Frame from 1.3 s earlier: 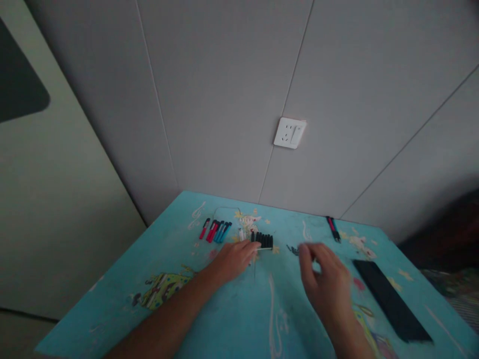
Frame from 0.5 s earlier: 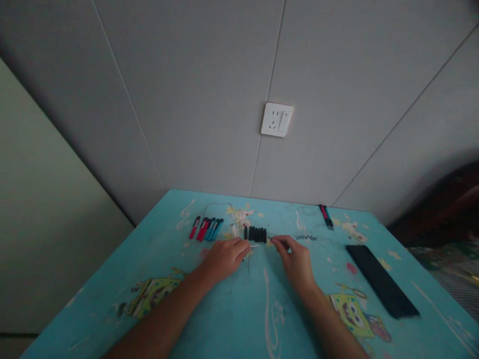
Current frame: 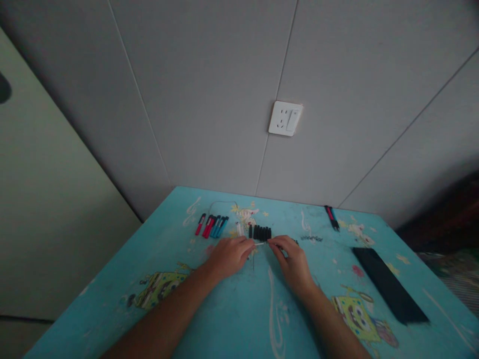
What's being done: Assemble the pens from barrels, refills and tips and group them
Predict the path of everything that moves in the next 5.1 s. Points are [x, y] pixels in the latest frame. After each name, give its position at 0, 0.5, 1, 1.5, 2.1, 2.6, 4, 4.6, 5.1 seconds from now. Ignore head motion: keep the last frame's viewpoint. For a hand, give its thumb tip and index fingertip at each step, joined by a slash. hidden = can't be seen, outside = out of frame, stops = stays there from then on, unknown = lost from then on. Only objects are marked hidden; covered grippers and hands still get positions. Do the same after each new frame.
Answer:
black pen grip: [269, 233] [269, 233] [270, 234] [272, 233] [278, 228] [274, 235] [271, 239] [273, 238] [262, 245]
left hand: [251, 248]/[251, 250] [255, 254]/[256, 252] [250, 242]/[252, 238] [248, 243]/[252, 243] [249, 240]/[250, 244] [250, 242]/[252, 243] [251, 247]/[255, 245] [252, 246]/[255, 244] [254, 249]/[258, 242]
right hand: [275, 246]/[268, 243] [267, 252]/[267, 236] [273, 244]/[270, 238] [274, 241]/[275, 241] [285, 236]/[284, 235] [282, 238]/[280, 235] [278, 240]/[276, 236] [280, 240]/[276, 235] [272, 247]/[268, 241]

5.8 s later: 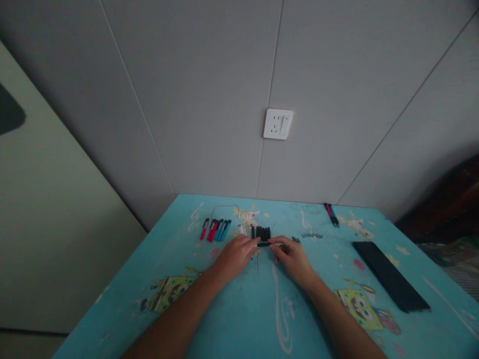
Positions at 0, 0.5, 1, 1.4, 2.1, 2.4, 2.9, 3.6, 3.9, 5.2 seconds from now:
left hand: [256, 250]/[262, 239] [257, 250]/[261, 247] [259, 252]/[264, 248] [259, 252]/[262, 247] [259, 252]/[264, 247] [259, 253]/[265, 246] [259, 254]/[266, 247] [258, 254]/[263, 249] stops
right hand: [273, 246]/[269, 242] [272, 246]/[270, 249] [273, 247]/[274, 259] [270, 251]/[269, 249] [270, 255]/[268, 248] [271, 251]/[271, 255] [272, 251]/[269, 254] [307, 235]/[305, 230] [307, 237]/[304, 233] [277, 248]/[273, 245]

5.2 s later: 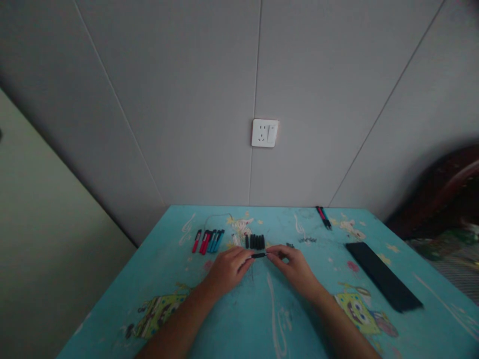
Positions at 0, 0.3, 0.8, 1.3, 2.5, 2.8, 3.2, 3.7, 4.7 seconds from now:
white pen barrel with refill: [250, 256] [251, 257] hidden hidden hidden hidden [251, 254] [247, 250] [240, 252]
left hand: [252, 262]/[256, 256] [253, 263]/[257, 257] [254, 263]/[261, 256] [254, 264]/[258, 260] [252, 261]/[255, 260] [255, 265]/[259, 262] [243, 245]/[244, 249] [237, 242]/[238, 241] [232, 242]/[224, 238]
right hand: [271, 256]/[266, 253] [268, 259]/[264, 257] [270, 254]/[271, 265] [268, 258]/[270, 274] [269, 260]/[266, 264] [270, 259]/[274, 272] [277, 257]/[276, 271] [272, 255]/[273, 274] [258, 270]/[260, 279]

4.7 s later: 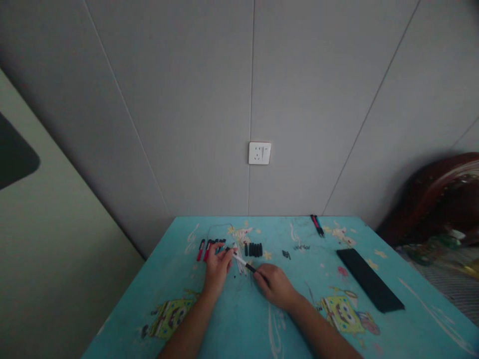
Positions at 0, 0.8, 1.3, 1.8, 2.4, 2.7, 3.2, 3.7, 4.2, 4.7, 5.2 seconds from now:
white pen barrel with refill: [239, 259] [235, 260] [233, 263] [237, 268] [242, 264] [239, 259] [237, 252] [309, 224] stops
black pen grip: [251, 268] [242, 276] [237, 281] [239, 287] [247, 280] [247, 272] [252, 262] [315, 232] stops
left hand: [232, 251]/[225, 247] [234, 253]/[229, 240] [232, 251]/[231, 242] [237, 254]/[237, 246] [241, 258]/[232, 243] [236, 256]/[236, 249] [232, 257]/[234, 247] [240, 267]/[246, 262] [247, 274]/[255, 270] [249, 276]/[257, 272] [243, 268]/[248, 263]
right hand: [255, 276]/[258, 284] [244, 289]/[246, 307] [248, 280]/[242, 302] [252, 280]/[255, 296] [246, 289]/[247, 289] [249, 282]/[248, 280] [260, 267]/[254, 259] [319, 238]/[321, 239] [317, 235]/[320, 237] [317, 235]/[325, 236] [296, 252]/[301, 258]

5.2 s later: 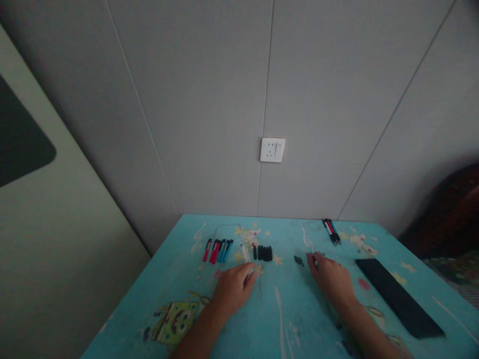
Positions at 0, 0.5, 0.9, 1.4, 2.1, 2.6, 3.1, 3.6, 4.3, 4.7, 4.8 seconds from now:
blue pen barrel: [228, 250] [231, 253] [246, 255] [269, 284] [261, 268] [248, 254] [258, 272] [250, 261] [257, 268] [260, 269] [261, 271]
left hand: [253, 272]/[258, 267] [231, 262]/[228, 256] [239, 265]/[239, 266] [264, 274]/[265, 278] [263, 277]/[263, 276] [255, 266]/[254, 263] [264, 283]/[259, 254] [258, 267]/[250, 252] [257, 267]/[251, 262] [260, 270]/[256, 269] [260, 271]/[257, 269]
right hand: [310, 258]/[316, 265] [299, 270]/[300, 278] [293, 275]/[290, 275] [275, 292]/[267, 281] [263, 237]/[258, 230] [255, 235]/[251, 231] [253, 234]/[254, 235] [273, 264]/[272, 266] [273, 277]/[270, 278] [277, 271]/[271, 269] [278, 271]/[270, 268]

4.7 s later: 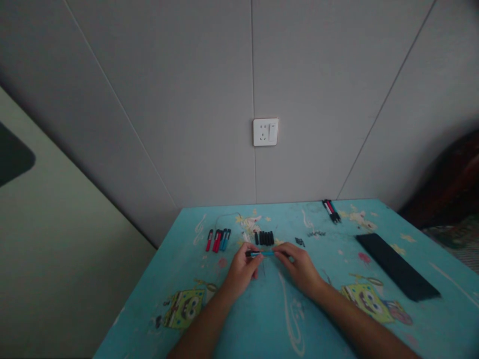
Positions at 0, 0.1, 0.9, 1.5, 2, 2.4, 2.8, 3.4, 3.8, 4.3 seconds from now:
blue pen barrel: [260, 254] [261, 256] [266, 258] [243, 240] [246, 243] [251, 246] [253, 249] [254, 248] [245, 244] [246, 245]
white pen refill: [250, 246] [250, 246] [250, 246] [250, 246] [254, 255] [255, 258] [258, 257] [266, 244] [274, 237] [271, 241]
left hand: [261, 255]/[257, 254] [261, 255]/[258, 255] [264, 260]/[264, 272] [244, 246]/[246, 251] [246, 248]/[248, 252] [250, 251]/[249, 250] [252, 254]/[253, 254] [252, 252]/[255, 246] [247, 247]/[246, 245] [247, 248]/[247, 245]
right hand: [278, 254]/[272, 253] [278, 254]/[271, 252] [276, 259]/[271, 255] [265, 266]/[259, 260] [263, 260]/[263, 263] [264, 263]/[266, 268] [267, 263]/[268, 267] [283, 251]/[281, 255] [288, 244]/[282, 240] [291, 242]/[284, 241]

